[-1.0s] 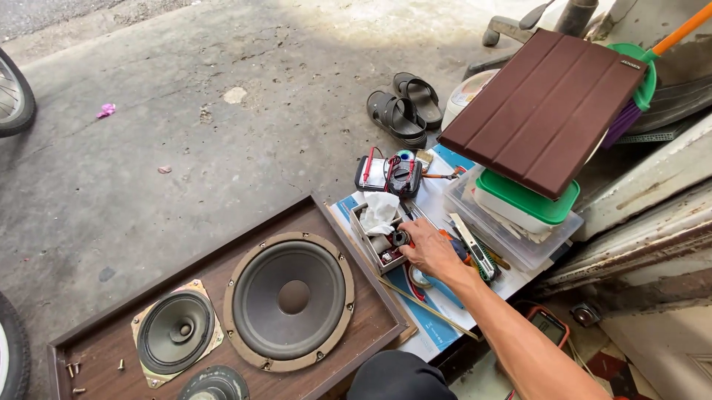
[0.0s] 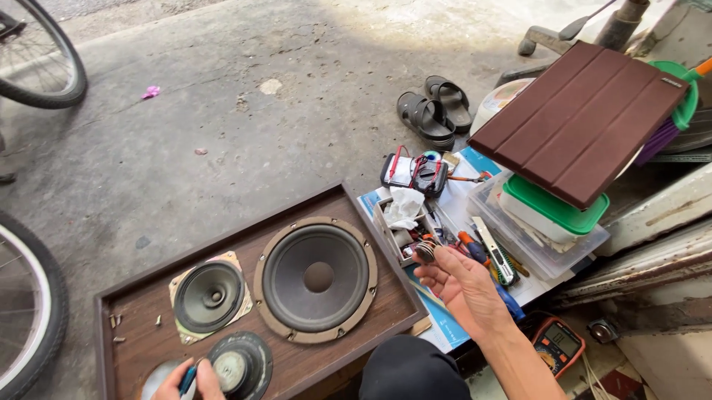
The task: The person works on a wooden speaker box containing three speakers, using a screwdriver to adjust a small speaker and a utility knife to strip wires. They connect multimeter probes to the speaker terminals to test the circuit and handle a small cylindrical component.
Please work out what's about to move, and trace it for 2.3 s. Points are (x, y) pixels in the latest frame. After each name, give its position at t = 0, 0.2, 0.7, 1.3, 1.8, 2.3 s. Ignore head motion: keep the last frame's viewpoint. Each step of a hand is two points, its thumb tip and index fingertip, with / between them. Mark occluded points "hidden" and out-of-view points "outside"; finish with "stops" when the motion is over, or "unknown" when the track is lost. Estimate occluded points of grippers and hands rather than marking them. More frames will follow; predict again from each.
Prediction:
small spool of solder wire: (425, 252) (413, 285) outside outside outside outside
blue capacitor with attached wire: (188, 380) (191, 391) outside stops
left hand: (203, 362)/(193, 361) (210, 364)/(184, 361) outside outside outside outside
right hand: (438, 252)/(423, 248) (433, 282)/(403, 278) (348, 398)/(324, 354) outside/(303, 385) outside/(288, 397) outside/(287, 399)

